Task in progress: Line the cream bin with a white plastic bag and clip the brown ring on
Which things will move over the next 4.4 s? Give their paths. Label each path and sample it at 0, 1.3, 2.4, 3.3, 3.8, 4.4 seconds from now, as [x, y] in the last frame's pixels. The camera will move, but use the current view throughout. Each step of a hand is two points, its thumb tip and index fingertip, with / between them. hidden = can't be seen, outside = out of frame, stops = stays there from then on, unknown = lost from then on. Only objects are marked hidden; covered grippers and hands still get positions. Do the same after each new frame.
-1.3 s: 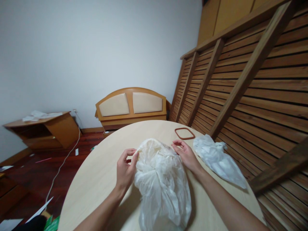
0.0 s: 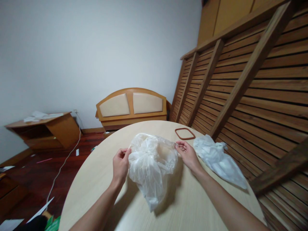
white plastic bag: [152, 166] [160, 168] [158, 161] [162, 164] [166, 165] [162, 171]
small cream bin: [154, 158] [155, 159] [157, 158] [158, 158] [163, 161] [160, 161]
left hand: [131, 149]/[130, 152] [152, 165]/[142, 148] [147, 161]/[143, 147] [148, 164]/[151, 157] [152, 172]/[157, 170] [144, 164]/[149, 156]
right hand: [174, 145]/[176, 143] [169, 150]/[166, 139] [159, 166]/[166, 143] [174, 150]/[169, 147] [183, 142]/[173, 142] [178, 145]/[173, 150]

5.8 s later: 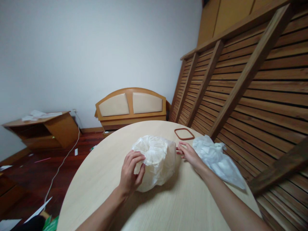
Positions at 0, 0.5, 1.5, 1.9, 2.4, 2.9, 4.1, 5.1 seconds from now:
left hand: [142, 163]/[145, 159] [142, 163]/[145, 159] [143, 163]/[146, 160] [143, 163]/[146, 160] [144, 163]/[146, 160] [144, 163]/[146, 160] [147, 164]/[153, 163] [144, 161]/[148, 158]
right hand: [177, 144]/[177, 143] [175, 146]/[175, 144] [170, 150]/[168, 145] [172, 149]/[169, 147] [171, 149]/[170, 151] [171, 151]/[170, 153] [169, 156]/[169, 150] [165, 164]/[164, 154]

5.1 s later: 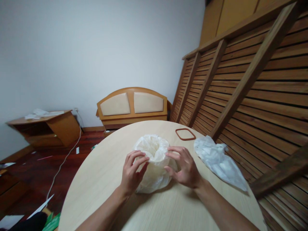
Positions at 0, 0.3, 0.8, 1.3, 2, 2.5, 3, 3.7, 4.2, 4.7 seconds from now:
white plastic bag: [154, 163] [154, 163] [154, 161] [153, 161] [146, 157] [147, 157] [148, 157] [154, 163] [155, 163] [155, 161]
small cream bin: [154, 160] [154, 159] [153, 159] [153, 158] [149, 156] [149, 156] [149, 156] [154, 158] stops
left hand: [145, 161]/[148, 158] [147, 162]/[145, 153] [147, 160]/[139, 144] [144, 157]/[149, 152] [132, 148]/[132, 146] [130, 147]/[130, 145] [135, 151]/[136, 149] [146, 162]/[147, 151] [148, 161]/[145, 147] [147, 162]/[151, 154]
right hand: [166, 164]/[165, 154] [165, 160]/[160, 152] [168, 160]/[163, 146] [169, 161]/[162, 147] [173, 151]/[172, 151] [168, 154]/[170, 149] [171, 150]/[172, 142] [164, 160]/[166, 140] [170, 154]/[164, 145] [163, 161]/[157, 151]

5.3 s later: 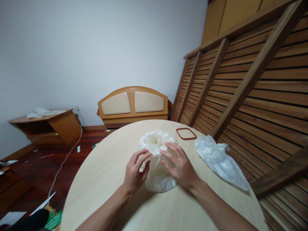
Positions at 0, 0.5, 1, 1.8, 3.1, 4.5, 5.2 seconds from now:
white plastic bag: [158, 160] [158, 161] [160, 160] [160, 160] [155, 155] [153, 165] [155, 163]
left hand: [147, 161]/[152, 154] [145, 158]/[147, 152] [142, 154]/[141, 146] [144, 157]/[141, 145] [143, 154]/[142, 145] [138, 153]/[138, 148] [148, 167]/[150, 160]
right hand: [164, 160]/[159, 151] [162, 164]/[158, 153] [169, 160]/[168, 152] [173, 156]/[170, 157] [164, 163]/[159, 158] [173, 159]/[167, 159] [170, 165]/[164, 165]

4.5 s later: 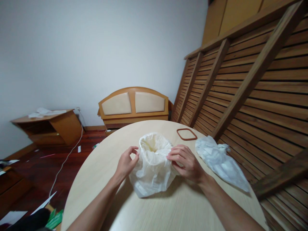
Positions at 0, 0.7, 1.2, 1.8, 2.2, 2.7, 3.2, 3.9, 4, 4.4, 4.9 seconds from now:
white plastic bag: [153, 165] [155, 163] [155, 161] [158, 163] [168, 167] [169, 168] [166, 169] [161, 165] stops
small cream bin: [154, 158] [155, 157] [155, 157] [159, 157] [167, 163] [167, 164] [164, 166] [159, 165] stops
left hand: [138, 153]/[138, 149] [148, 167]/[150, 160] [147, 161]/[149, 160] [152, 166]/[153, 167] [157, 176]/[158, 177] [157, 176]/[158, 177] [150, 163]/[150, 153] [145, 158]/[149, 153] [145, 159]/[150, 152] [145, 159]/[151, 152] [149, 162]/[153, 154]
right hand: [173, 159]/[167, 159] [170, 165]/[164, 165] [167, 170]/[162, 169] [171, 167]/[165, 165] [176, 149]/[175, 141] [177, 147]/[175, 141] [174, 150]/[171, 146] [170, 156]/[167, 154] [170, 157]/[167, 154] [170, 157]/[169, 155] [168, 158]/[169, 158]

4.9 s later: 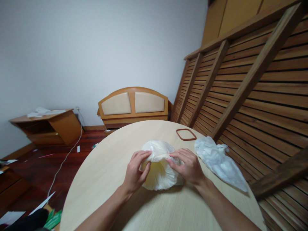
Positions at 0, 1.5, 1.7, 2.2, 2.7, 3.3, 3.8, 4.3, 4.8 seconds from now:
white plastic bag: [160, 166] [159, 166] [159, 166] [158, 165] [160, 166] [162, 167] [161, 168] [160, 165] [165, 161]
small cream bin: [159, 166] [159, 167] [159, 167] [159, 167] [159, 166] [160, 165] [159, 166] [159, 159] [161, 153]
left hand: [148, 162]/[152, 155] [148, 164]/[152, 160] [149, 165]/[155, 162] [149, 167]/[157, 161] [147, 163]/[151, 156] [150, 163]/[150, 151] [148, 162]/[149, 152] [148, 143]/[150, 138] [161, 169]/[165, 156]
right hand: [167, 158]/[168, 158] [167, 164]/[163, 154] [164, 170]/[160, 154] [163, 171]/[160, 153] [169, 160]/[161, 155] [172, 155]/[165, 149] [169, 158]/[161, 151] [164, 139]/[160, 137] [165, 134]/[161, 133]

